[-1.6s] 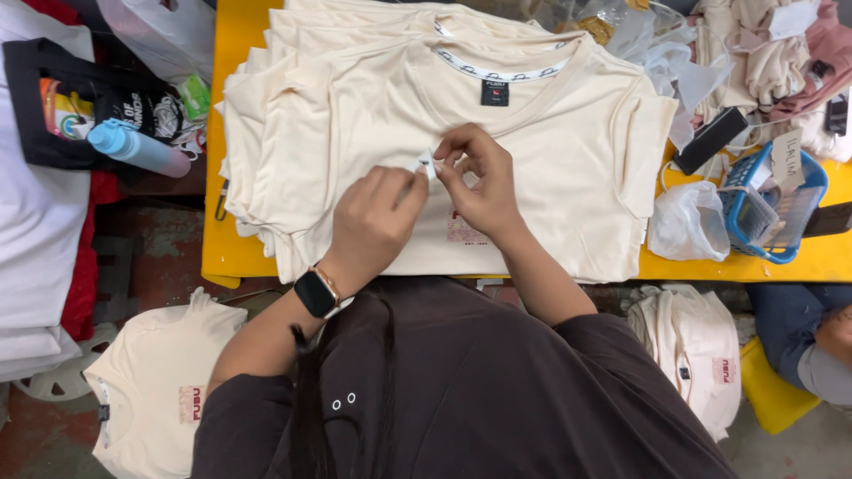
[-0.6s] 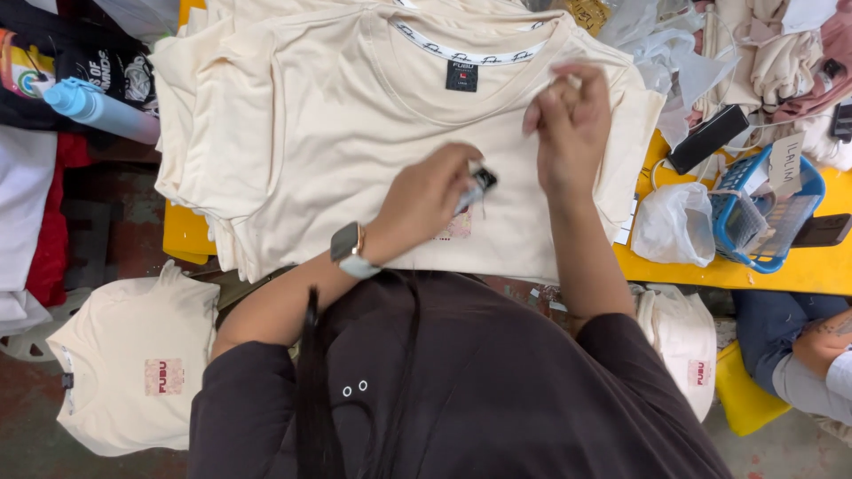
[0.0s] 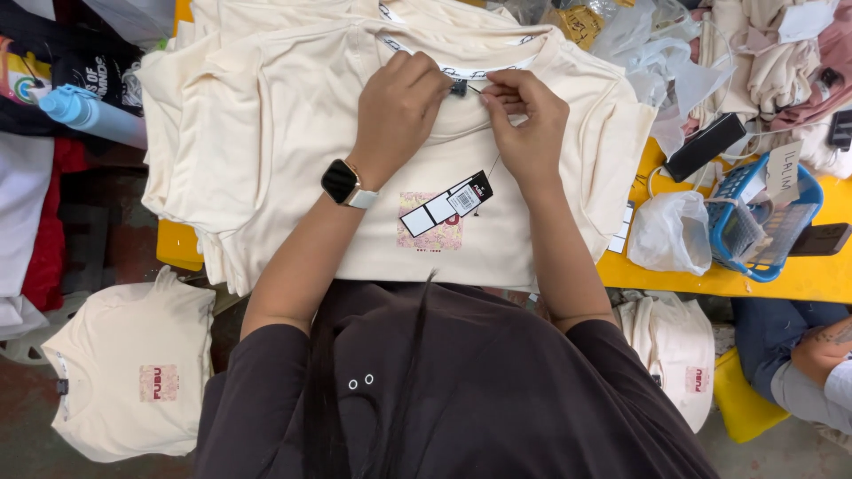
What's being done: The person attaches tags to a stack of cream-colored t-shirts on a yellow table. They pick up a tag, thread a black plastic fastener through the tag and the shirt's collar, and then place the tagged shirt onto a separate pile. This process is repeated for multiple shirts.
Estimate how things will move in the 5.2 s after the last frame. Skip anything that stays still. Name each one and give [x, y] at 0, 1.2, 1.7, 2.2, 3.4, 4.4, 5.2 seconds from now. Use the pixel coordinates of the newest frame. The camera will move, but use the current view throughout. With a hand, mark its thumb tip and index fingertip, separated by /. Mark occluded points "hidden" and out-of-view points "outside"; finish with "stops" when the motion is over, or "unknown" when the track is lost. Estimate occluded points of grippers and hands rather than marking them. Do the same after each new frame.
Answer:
cream t-shirt: [429, 166] [429, 166] [429, 166] [429, 166] [429, 166] [412, 190] [137, 471]
black and white hang tags: [446, 204] hidden hidden [448, 154] [449, 168] [460, 155] hidden
black plastic fastener: [490, 153] [474, 136] [450, 110] [422, 80] [409, 100] [432, 110] hidden
left hand: [445, 80]/[444, 84] [479, 198]/[478, 206] [482, 186]/[489, 194] [414, 86]/[419, 83] [414, 101]/[426, 105] [238, 289]/[236, 297] outside
right hand: [486, 93]/[489, 79] [472, 105]/[480, 75] [415, 86]/[417, 81] [438, 69]/[422, 59] [425, 88]/[407, 95] [600, 273]/[616, 272] [170, 269]/[162, 263]

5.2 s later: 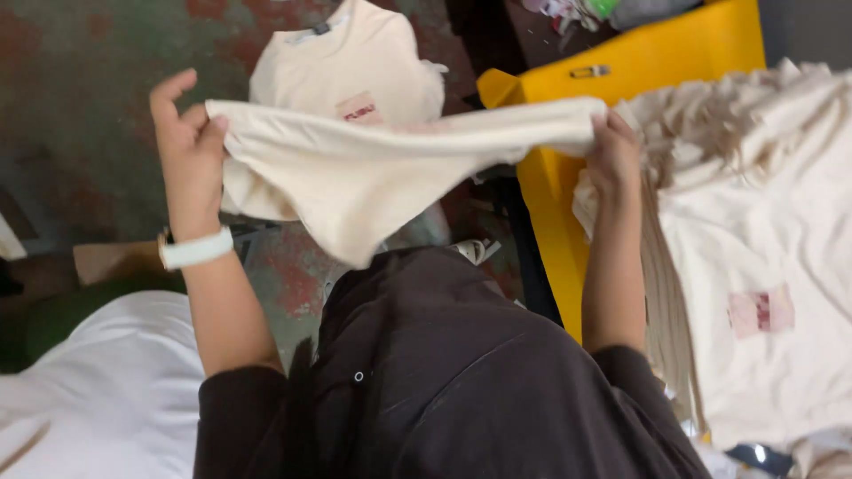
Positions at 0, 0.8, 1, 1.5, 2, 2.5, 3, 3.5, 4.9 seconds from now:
cream t-shirt: [386, 160] [354, 65] stops
small barcode tag: hidden hidden hidden hidden [652, 386] [723, 434] [734, 443] [745, 453] hidden
left hand: [222, 122]/[193, 79] [299, 229]/[293, 225] [323, 221]/[319, 219] [547, 244]/[542, 238] [651, 456]/[642, 447] outside/[797, 476] [693, 435]/[712, 438] [748, 447]/[741, 447] outside
right hand: [593, 117]/[589, 106] [464, 145]/[482, 121] [458, 221]/[465, 216] [598, 386]/[593, 388] [657, 389]/[660, 395] [661, 397]/[667, 412] [675, 425]/[686, 434] [699, 427]/[701, 434] [813, 468]/[823, 469]

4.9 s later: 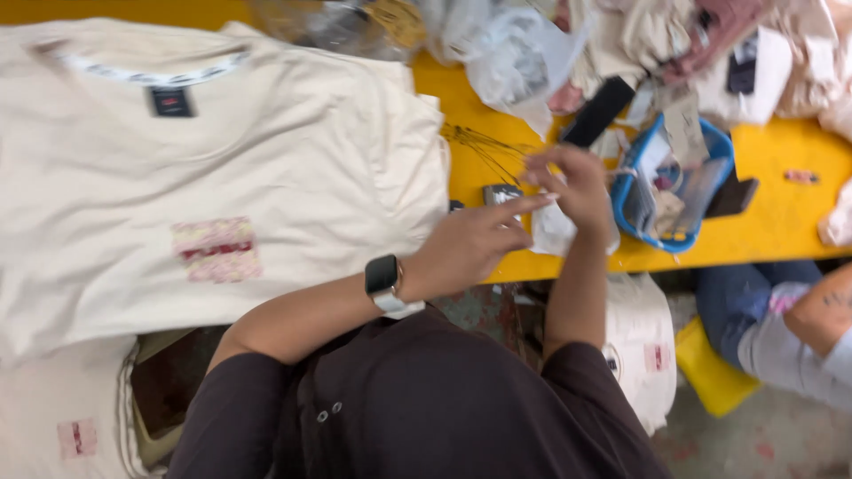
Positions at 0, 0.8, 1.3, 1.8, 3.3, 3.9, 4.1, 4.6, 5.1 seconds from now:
small barcode tag: hidden [245, 286] [158, 252] [130, 250] [217, 210] [221, 211] [236, 192] [204, 190] [168, 188]
long black and white hang tag: hidden [229, 306] [139, 290] [114, 262] [173, 238] [177, 233] [222, 198] [186, 215] [146, 233]
black plastic fastener: hidden [298, 244] [115, 263] [199, 257] [220, 173] [242, 222] [208, 157] [224, 152] [128, 132]
left hand: [519, 236]/[527, 246] [236, 290]/[234, 278] [148, 247]/[144, 239] [131, 263]/[126, 260] [127, 111]/[138, 112] [140, 121]/[131, 110] [253, 242]/[273, 234] [277, 194]/[284, 195] [136, 160]/[131, 158]
right hand: [528, 172]/[534, 160] [369, 207]/[360, 202] [116, 261]/[112, 261] [134, 255]/[132, 256] [203, 106]/[194, 102] [199, 125]/[176, 102] [180, 122]/[183, 101] [201, 131]/[177, 113] [113, 106]/[112, 107]

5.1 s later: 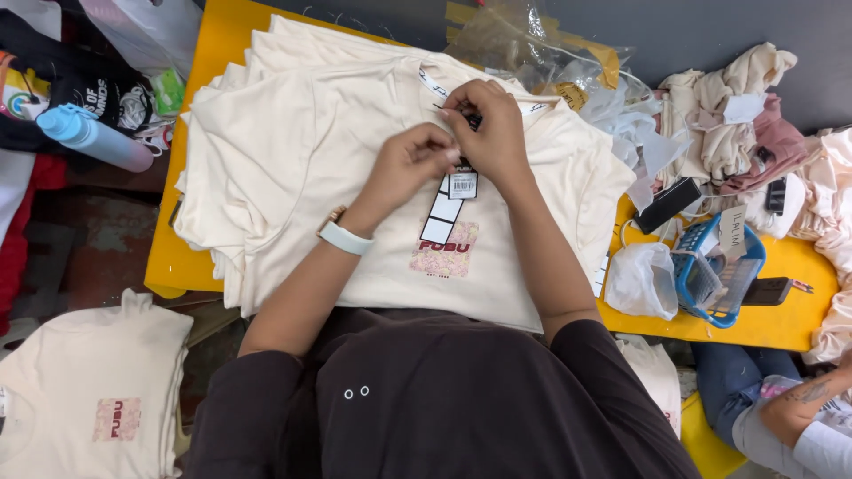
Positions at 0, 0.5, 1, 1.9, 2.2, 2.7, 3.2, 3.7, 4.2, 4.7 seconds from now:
cream t-shirt: [426, 200] [426, 200] [426, 200] [426, 200] [426, 200] [432, 252] [307, 421] outside [80, 399] [80, 399]
small barcode tag: [463, 181] [452, 170] [449, 171] [449, 177] [444, 188] [387, 322] [330, 457] hidden hidden hidden
long black and white hang tag: [445, 213] [440, 202] [438, 203] [436, 206] [436, 212] [381, 342] [325, 475] hidden hidden hidden
left hand: [456, 155]/[452, 152] [436, 125]/[442, 126] [436, 128]/[442, 130] [438, 132]/[442, 147] [433, 131]/[433, 146] [252, 316]/[241, 323] outside outside outside [202, 409]/[199, 397]
right hand: [445, 111]/[449, 112] [468, 113]/[456, 116] [462, 113]/[451, 116] [453, 132]/[437, 131] [448, 132]/[441, 129] [570, 318]/[578, 323] [473, 378]/[479, 383] [13, 322]/[15, 331] [154, 316]/[158, 308] [405, 355]/[403, 345]

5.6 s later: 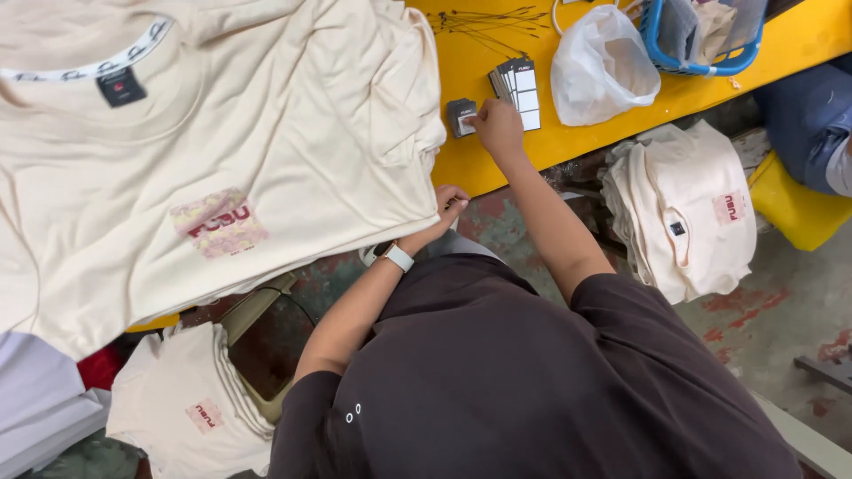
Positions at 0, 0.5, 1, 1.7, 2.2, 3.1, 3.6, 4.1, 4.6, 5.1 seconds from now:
small barcode tag: [463, 120] [470, 156] [480, 163] [513, 132] [498, 135] [481, 173] [466, 207] [256, 274] [137, 287] [135, 250]
long black and white hang tag: [526, 96] [526, 96] [526, 96] [531, 113] [522, 148] [489, 190] [460, 225] [264, 295] [148, 303] [141, 257]
black plastic fastener: hidden hidden hidden hidden hidden [510, 26] [589, 59] [258, 274] [130, 303] [142, 220]
left hand: [466, 200]/[469, 198] [462, 151]/[459, 154] [478, 157]/[469, 166] [509, 127]/[503, 133] [495, 130]/[491, 135] [509, 187]/[507, 188] [465, 208]/[459, 194] [245, 272]/[238, 270] [131, 286]/[127, 289] [134, 256]/[137, 263]
right hand: [468, 120]/[480, 122] [489, 137]/[486, 144] [530, 74]/[541, 76] [533, 88]/[534, 88] [524, 75]/[521, 78] [537, 21]/[529, 21] [570, 67]/[591, 54] [256, 275]/[261, 273] [132, 294]/[118, 301] [145, 250]/[117, 255]

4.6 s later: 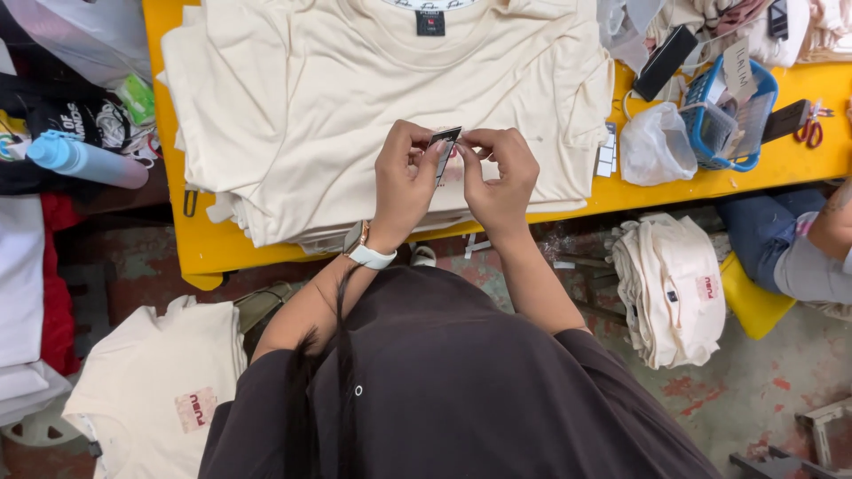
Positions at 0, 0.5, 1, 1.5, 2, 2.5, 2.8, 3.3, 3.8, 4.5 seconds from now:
small barcode tag: [446, 141] [458, 110] [450, 102] [449, 106] [448, 111] [453, 110] [452, 115] [457, 100] [454, 92] [473, 113]
long black and white hang tag: [443, 160] [456, 120] [445, 113] [446, 131] [447, 147] [454, 163] [455, 158] [455, 123] [451, 109] [462, 115]
black plastic fastener: [461, 144] [511, 77] [508, 60] [498, 55] [469, 95] [501, 49] [506, 44] [494, 44] [514, 39] [506, 47]
left hand: [440, 139]/[436, 141] [450, 116]/[452, 122] [444, 108]/[444, 109] [447, 113]/[452, 116] [439, 108]/[433, 109] [448, 116]/[444, 114] [445, 111]/[438, 111] [451, 106]/[448, 112] [449, 97]/[444, 101] [471, 119]/[474, 119]
right hand: [460, 138]/[462, 135] [470, 111]/[469, 101] [464, 100]/[463, 89] [464, 98]/[459, 91] [467, 96]/[469, 99] [468, 97]/[459, 114] [474, 99]/[465, 120] [475, 102]/[465, 123] [469, 90]/[466, 92] [479, 114]/[472, 95]

